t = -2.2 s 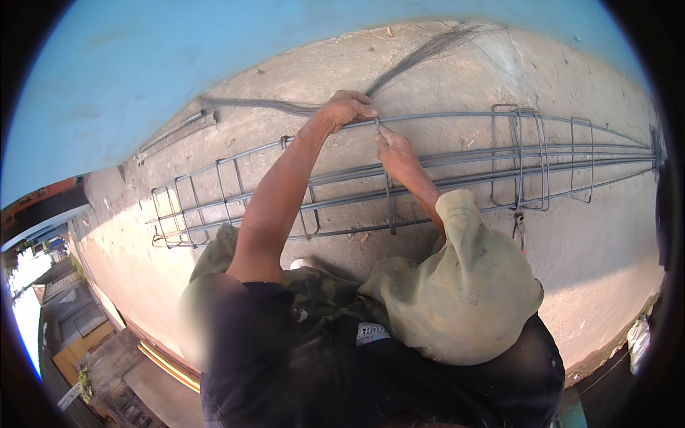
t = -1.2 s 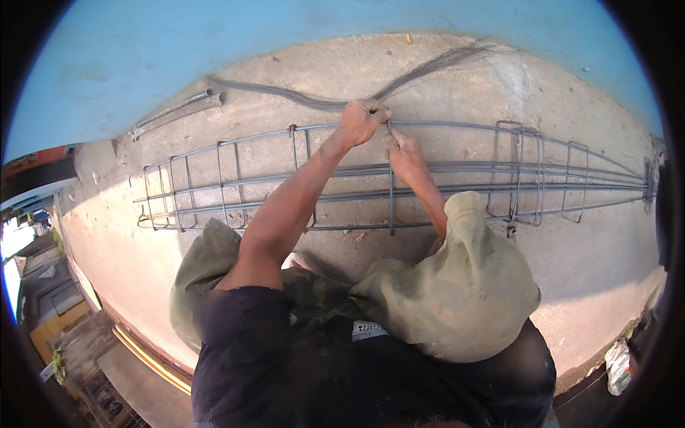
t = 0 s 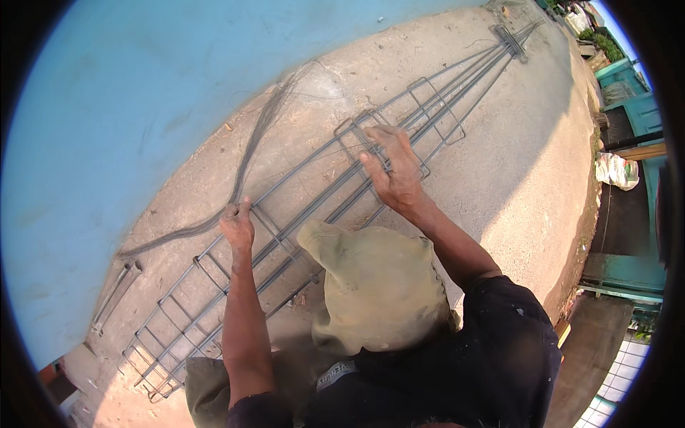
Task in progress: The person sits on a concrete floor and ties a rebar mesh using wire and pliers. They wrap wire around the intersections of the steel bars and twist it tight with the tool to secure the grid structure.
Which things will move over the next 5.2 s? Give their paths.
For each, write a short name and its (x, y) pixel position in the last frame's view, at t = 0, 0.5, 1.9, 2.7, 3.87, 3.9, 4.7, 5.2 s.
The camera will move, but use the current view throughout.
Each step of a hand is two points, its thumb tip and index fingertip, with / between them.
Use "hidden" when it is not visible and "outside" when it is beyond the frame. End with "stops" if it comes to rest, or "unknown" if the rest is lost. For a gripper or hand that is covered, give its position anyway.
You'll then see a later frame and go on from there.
metal pliers with red-banded handles: hidden hidden (252, 176) (250, 152) (236, 150) (239, 144) (251, 137) (250, 147)
left hand: (245, 198)/(244, 211) (257, 203)/(251, 201) (265, 201)/(247, 187) (262, 153)/(252, 150) (267, 144)/(266, 144) (266, 146)/(266, 145) (265, 135)/(258, 134) (262, 144)/(254, 138)
right hand: (362, 155)/(369, 130) (419, 230)/(424, 215) (263, 136)/(257, 141) (254, 117)/(245, 123) (234, 119)/(214, 132) (239, 111)/(220, 124) (260, 115)/(242, 119) (272, 138)/(270, 124)

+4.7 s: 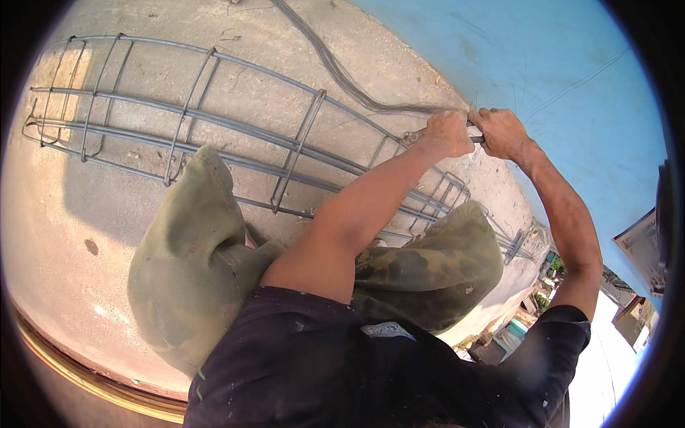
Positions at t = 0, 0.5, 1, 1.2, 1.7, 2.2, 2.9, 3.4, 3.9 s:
metal pliers with red-banded handles: (469, 134) (468, 139) (467, 144) (472, 131) (462, 136) (487, 165) (454, 242) (483, 200) (506, 195)
thin piece of tie wire: hidden hidden hidden hidden (510, 92) (478, 112) (459, 220) (459, 227) (462, 173)
left hand: (465, 139)/(461, 130) (463, 143)/(462, 131) (461, 147)/(461, 131) (457, 147)/(454, 136) (455, 147)/(452, 140) (477, 117)/(461, 94) (460, 210)/(447, 210) (460, 226)/(454, 236) (473, 164)/(458, 157)
right hand: (485, 138)/(478, 121) (484, 163)/(484, 152) (482, 161)/(487, 160) (491, 150)/(490, 122) (483, 134)/(473, 109) (484, 184)/(482, 189) (429, 251)/(429, 231) (469, 204)/(461, 188) (463, 185)/(454, 174)

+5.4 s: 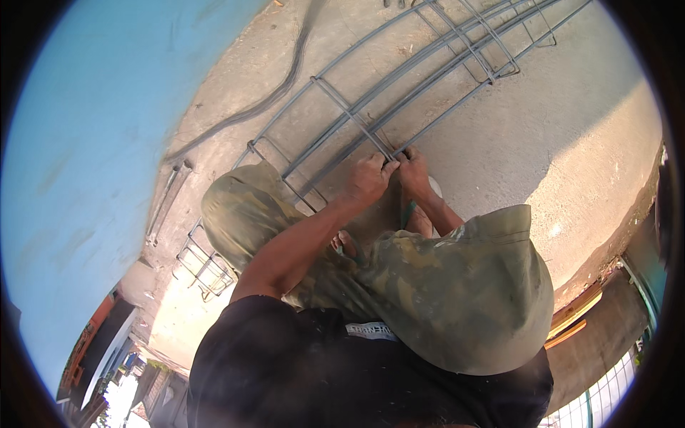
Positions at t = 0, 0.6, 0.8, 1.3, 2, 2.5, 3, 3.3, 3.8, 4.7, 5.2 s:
left hand: (397, 167)/(383, 166) (392, 164)/(378, 151) (397, 164)/(391, 139) (396, 167)/(396, 160) (390, 172)/(379, 157) (378, 165)/(371, 167) (378, 149)/(382, 154) (384, 160)/(382, 164) (402, 192)/(392, 169) (394, 166)/(388, 162) (391, 168)/(386, 169)
right hand: (398, 154)/(395, 152) (400, 157)/(393, 152) (400, 155)/(392, 150) (391, 167)/(391, 158) (395, 168)/(397, 163) (393, 168)/(394, 160) (394, 170)/(396, 162) (395, 168)/(397, 161) (401, 180)/(400, 169) (396, 189)/(398, 185) (420, 156)/(425, 153)

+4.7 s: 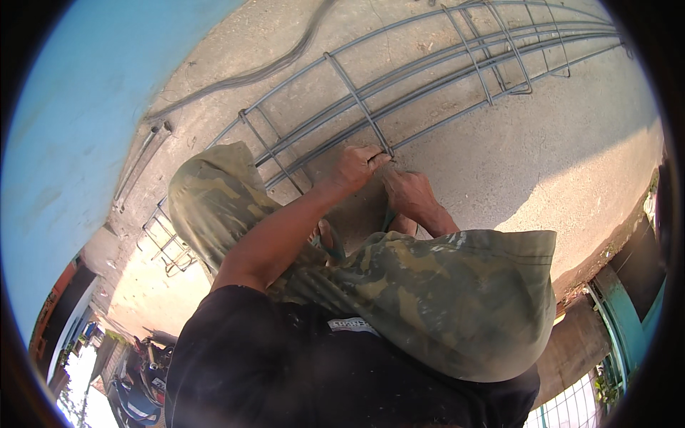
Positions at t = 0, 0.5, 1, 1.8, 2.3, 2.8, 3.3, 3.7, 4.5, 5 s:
metal pliers with red-banded handles: outside outside outside (460, 152) (446, 160) (445, 166) (431, 190) (460, 173) (470, 188) (460, 184)
thin piece of tie wire: (392, 160) (397, 160) (394, 158) (411, 164) (402, 154) (411, 144) (451, 154) (486, 166) hidden hidden
left hand: (389, 159)/(383, 154) (384, 161)/(379, 161) (394, 161)/(387, 165) (399, 147)/(391, 150) (402, 143)/(393, 147) (403, 143)/(393, 145) (405, 171)/(417, 155) (439, 175)/(440, 165) (449, 186)/(454, 181) (446, 187)/(449, 182)
right hand: (386, 183)/(389, 179) (418, 154)/(422, 152) outside (488, 185)/(466, 152) (478, 187)/(461, 156) (471, 198)/(463, 178) (441, 202)/(444, 210) (490, 159)/(500, 134) (526, 218)/(530, 198) (467, 200)/(476, 195)

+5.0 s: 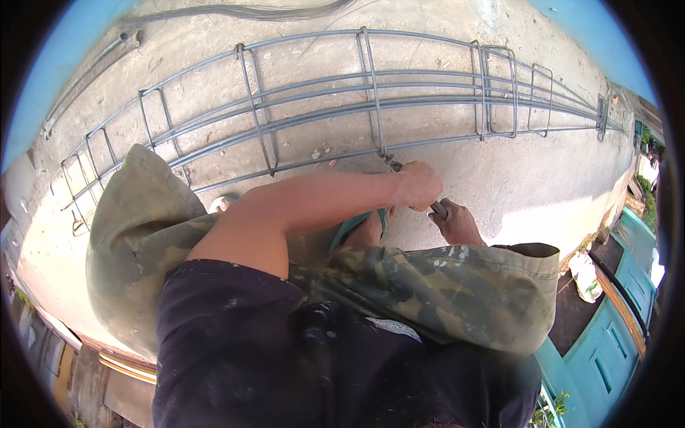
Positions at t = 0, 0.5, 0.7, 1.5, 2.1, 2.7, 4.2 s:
metal pliers with red-banded handles: (429, 200) (429, 206) (418, 209) (410, 186) (416, 189) stops
left hand: (417, 200)/(419, 196) (418, 206)/(418, 202) (423, 208)/(430, 203) (377, 122)/(369, 132) (410, 219)/(417, 211) (424, 206)/(429, 199) (422, 209)/(421, 202)
right hand: (432, 217)/(442, 215) (429, 229)/(436, 207) (425, 242)/(419, 238) (406, 214)/(412, 206) (402, 240)/(396, 236) (429, 226)/(431, 215) (428, 215)/(439, 206)

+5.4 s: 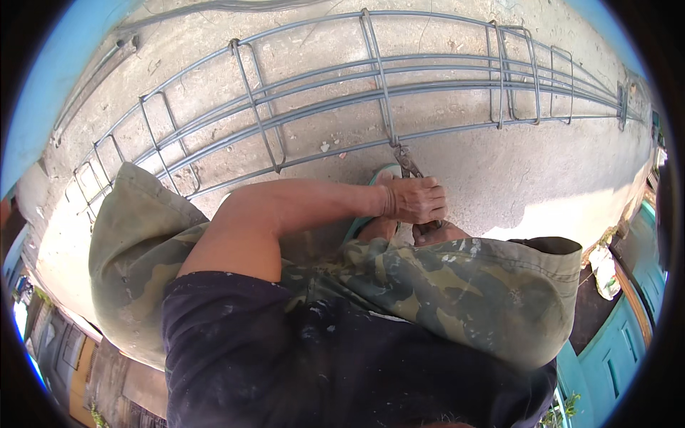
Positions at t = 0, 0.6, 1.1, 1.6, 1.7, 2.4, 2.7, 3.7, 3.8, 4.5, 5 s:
left hand: (433, 214)/(434, 209) (424, 212)/(427, 206) (412, 216)/(418, 212) (380, 148)/(370, 145) (380, 149)/(371, 146) (379, 145)/(375, 139) (378, 145)/(373, 140) (383, 136)/(378, 137) (377, 129)/(372, 135) (385, 122)/(387, 127) (390, 141)/(389, 131)
right hand: (427, 229)/(431, 217) (428, 225)/(437, 210) (410, 229)/(421, 219) (421, 228)/(414, 235) (425, 220)/(423, 211) (401, 148)/(392, 146) (395, 130)/(387, 129) (399, 125)/(397, 120) (401, 126)/(399, 122) (399, 126)/(404, 121) (407, 135)/(408, 121)

